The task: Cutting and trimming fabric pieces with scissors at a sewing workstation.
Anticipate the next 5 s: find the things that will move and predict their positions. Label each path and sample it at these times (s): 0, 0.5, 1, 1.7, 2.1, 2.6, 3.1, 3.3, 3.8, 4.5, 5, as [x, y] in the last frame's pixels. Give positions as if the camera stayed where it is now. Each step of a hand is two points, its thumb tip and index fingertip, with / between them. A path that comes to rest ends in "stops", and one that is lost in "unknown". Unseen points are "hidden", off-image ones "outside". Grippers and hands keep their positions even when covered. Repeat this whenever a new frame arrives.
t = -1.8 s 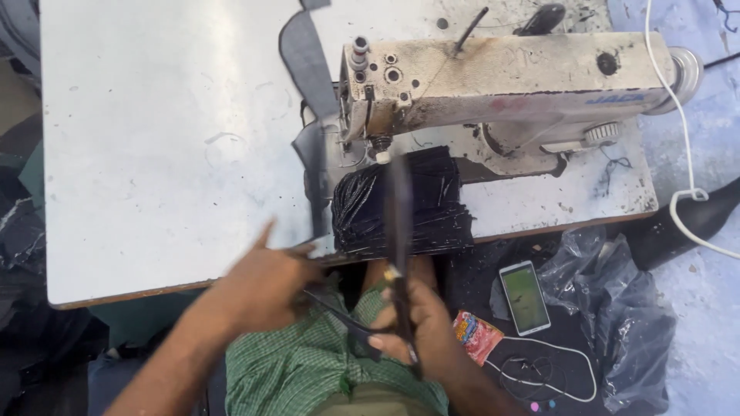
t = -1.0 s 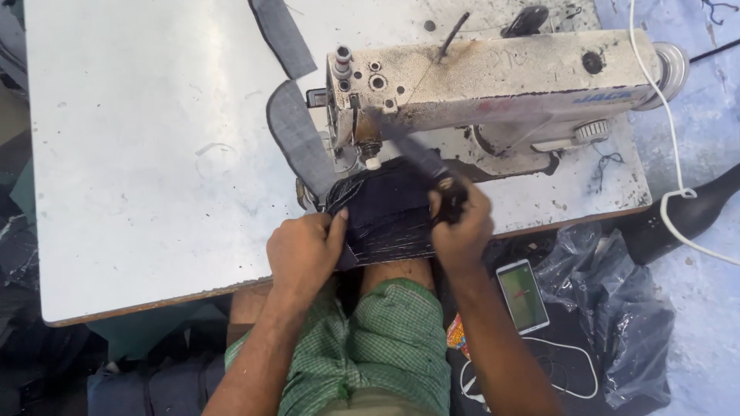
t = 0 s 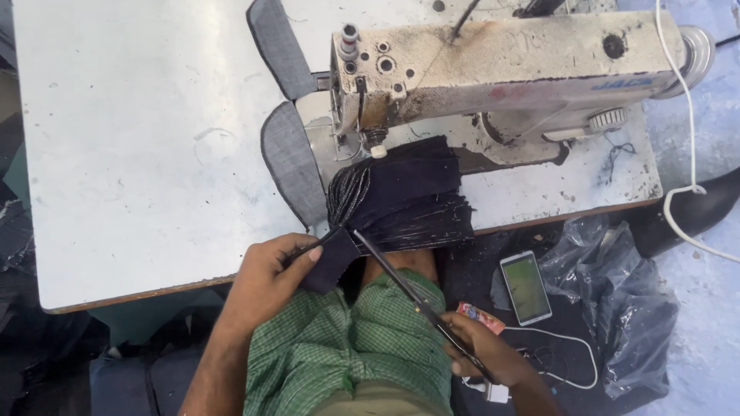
large black tailor scissors: [410, 295] [398, 280] [382, 282] [418, 238] [273, 278] [324, 277] [388, 291] [370, 263] [366, 259] [329, 239] [327, 251]
thick stack of dark fabric pieces: [399, 196] [399, 196] [399, 196] [399, 196] [399, 196] [405, 210] [402, 208] [401, 210] [412, 225] [421, 263] [475, 272]
chain of stitched denim pieces: [293, 162] [290, 162] [258, 168] [301, 125] [302, 191] [304, 194] [304, 194] [300, 187] [302, 184] [306, 190] [334, 199]
left hand: [318, 252]/[318, 246] [319, 257]/[318, 250] [288, 297]/[289, 283] [376, 218]/[333, 172] [316, 284]/[320, 266] [348, 279]/[358, 284] [369, 242]/[386, 238] [369, 243]/[384, 239] [364, 242]/[378, 245] [360, 242]/[368, 246] [337, 240]/[352, 238]
right hand: [449, 371]/[435, 321] [439, 347]/[422, 303] [401, 339]/[407, 299] [420, 272]/[441, 248] [327, 334]/[333, 282] [409, 220]/[392, 138] [411, 226]/[408, 173] [406, 227]/[405, 165] [418, 232]/[419, 192] [406, 276]/[405, 242] [453, 280]/[433, 249]

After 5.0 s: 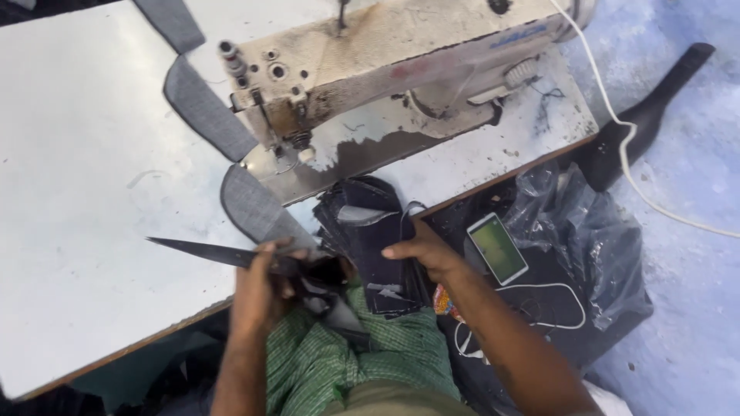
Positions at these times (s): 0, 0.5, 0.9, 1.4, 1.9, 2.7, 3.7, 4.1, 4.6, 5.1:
large black tailor scissors: [264, 261] [253, 276] [259, 278] [255, 275] [251, 288] [250, 289] [247, 283] [245, 286] [251, 281] [250, 249]
thick stack of dark fabric pieces: [372, 243] [494, 262] [607, 287] [593, 281] [569, 283] [581, 271] [588, 272] [587, 280] [588, 294] [588, 270]
chain of stitched denim pieces: [257, 208] [224, 222] [233, 223] [228, 214] [223, 228] [220, 226] [222, 227] [218, 227] [226, 220] [263, 193]
left hand: [269, 248]/[288, 242] [227, 230]/[241, 232] [205, 201]/[227, 206] [210, 205]/[236, 211] [212, 233]/[227, 239] [209, 234]/[224, 236] [213, 232]/[230, 231] [211, 234]/[226, 233] [221, 228]/[234, 232] [236, 225]/[270, 230]
right hand: [390, 256]/[371, 231] [491, 285]/[497, 249] [597, 294]/[590, 286] [595, 296]/[585, 269] [566, 292]/[595, 273] [573, 291]/[598, 284] [583, 300]/[598, 284] [572, 312]/[579, 296] [589, 281]/[606, 266] [602, 282]/[620, 269]

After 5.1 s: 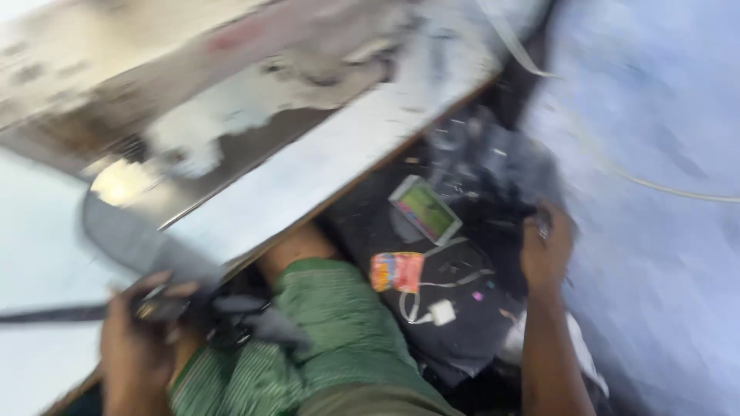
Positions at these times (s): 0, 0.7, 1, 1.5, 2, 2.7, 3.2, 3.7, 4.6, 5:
large black tailor scissors: [145, 309] [190, 292] [244, 266] [176, 266] [180, 293] [257, 295] [273, 309] [243, 302] [333, 173] [269, 166]
thick stack of dark fabric pieces: [503, 220] [416, 286] stops
chain of stitched denim pieces: [139, 240] [124, 224] [106, 244] [73, 303] outside [11, 252] outside [3, 276] outside outside
curved dark denim piece: hidden hidden [210, 343] [208, 359] [210, 363] [168, 251] [168, 251] [168, 251] [168, 251] hidden
curved dark denim piece: hidden hidden hidden hidden hidden [165, 338] [137, 347] [146, 339] [217, 316] [194, 233]
left hand: [113, 290]/[165, 277] [189, 309]/[171, 273] [186, 318]/[192, 288] [172, 381]/[171, 372] outside [168, 302]/[170, 309] [137, 340]/[145, 335] [144, 338]/[150, 336] [133, 407]/[141, 401] [140, 272]/[139, 281]
right hand: [527, 220]/[539, 202] [255, 335]/[251, 287] [269, 316]/[273, 277] [213, 330]/[206, 290] [240, 322]/[220, 283] [295, 346]/[289, 335] [320, 354]/[308, 328] [291, 347]/[294, 325] [296, 253]/[312, 221] [266, 205]/[284, 178]

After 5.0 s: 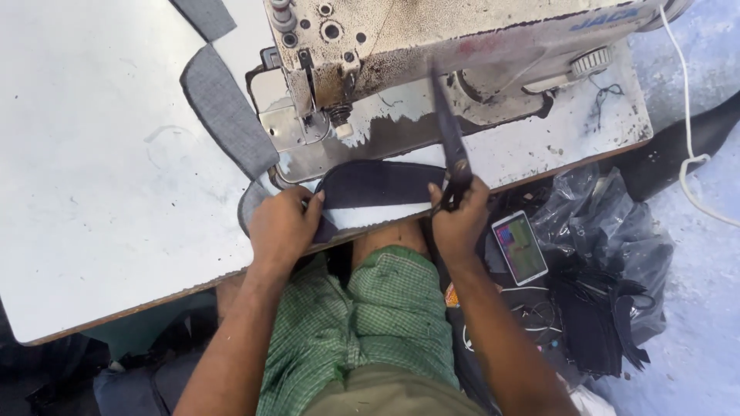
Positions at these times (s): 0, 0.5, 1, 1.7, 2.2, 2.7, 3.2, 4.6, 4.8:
large black tailor scissors: [454, 156] [308, 179] [364, 253] [364, 258] [363, 255] [483, 200] [447, 157] [393, 288] [375, 269]
chain of stitched denim pieces: [229, 116] [219, 121] [227, 159] [228, 159] [224, 157] [229, 171] [229, 127] [227, 171] [227, 174]
curved dark denim piece: hidden [304, 242] [299, 250] [304, 251] [316, 292] [363, 266] [372, 185] stops
left hand: [321, 194]/[310, 200] [307, 235]/[291, 228] [290, 243]/[291, 245] [292, 244]/[290, 252] [302, 296]/[301, 289] [287, 301]/[279, 290] [314, 206]/[307, 211] [286, 254]/[290, 259] [289, 257]/[291, 261]
right hand: [431, 186]/[463, 171] [367, 203]/[357, 172] [396, 329]/[391, 282] [401, 317]/[386, 294] [376, 313]/[380, 275] [429, 260]/[452, 232] [425, 189]/[457, 175] [427, 349]/[416, 314] [404, 323]/[397, 290]

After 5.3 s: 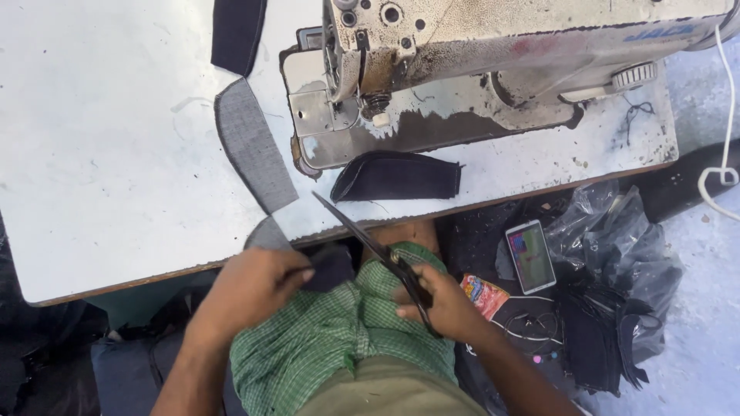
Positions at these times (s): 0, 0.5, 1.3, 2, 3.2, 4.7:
large black tailor scissors: [384, 254] [505, 182] [318, 162] [398, 275] [473, 177] [404, 272]
chain of stitched denim pieces: [254, 148] [245, 164] [248, 121] [244, 145] [233, 165] [232, 121]
curved dark denim piece: [326, 268] [381, 250] [399, 171] [376, 172] [376, 172] hidden
curved dark denim piece: hidden hidden [297, 232] [274, 239] [325, 251] [341, 177]
left hand: [309, 274]/[309, 269] [308, 280]/[296, 280] [309, 234]/[289, 231] [296, 235]/[295, 235] [294, 283]/[285, 285] [304, 225]/[302, 224]
right hand: [398, 314]/[399, 275] [443, 239]/[475, 204] [354, 194]/[364, 163] [430, 341]/[423, 311] [426, 234]/[454, 199] [432, 332]/[422, 303]

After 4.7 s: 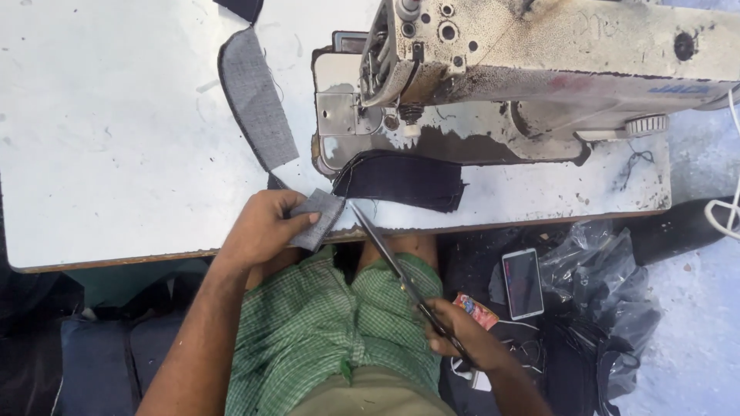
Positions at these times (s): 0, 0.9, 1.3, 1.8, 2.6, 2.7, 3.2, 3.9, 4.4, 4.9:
large black tailor scissors: [402, 277] [379, 224] [426, 238] [495, 155] [329, 144] [328, 143] [330, 142] [391, 282] [371, 248] [360, 247]
chain of stitched denim pieces: [258, 104] [274, 128] [232, 119] [269, 107] [265, 88] [262, 88] [249, 116] stops
curved dark denim piece: [317, 220] [353, 268] [321, 251] [403, 182] [421, 175] [421, 176] [423, 180] [403, 179] stops
left hand: [315, 219]/[311, 217] [333, 271]/[339, 259] [262, 210]/[270, 194] [345, 207]/[334, 211] [340, 165]/[316, 188] [339, 166]/[310, 188] [299, 219]/[292, 213] [302, 220]/[303, 224] [301, 219]/[298, 228] [288, 229]/[291, 235]
right hand: [425, 340]/[416, 311] [361, 281]/[382, 244] [380, 303]/[401, 260] [463, 187]/[497, 171] [382, 188]/[375, 147] [382, 188]/[374, 146] [367, 183]/[377, 153] [419, 343]/[411, 307] [389, 309]/[384, 284] [383, 312]/[384, 275]

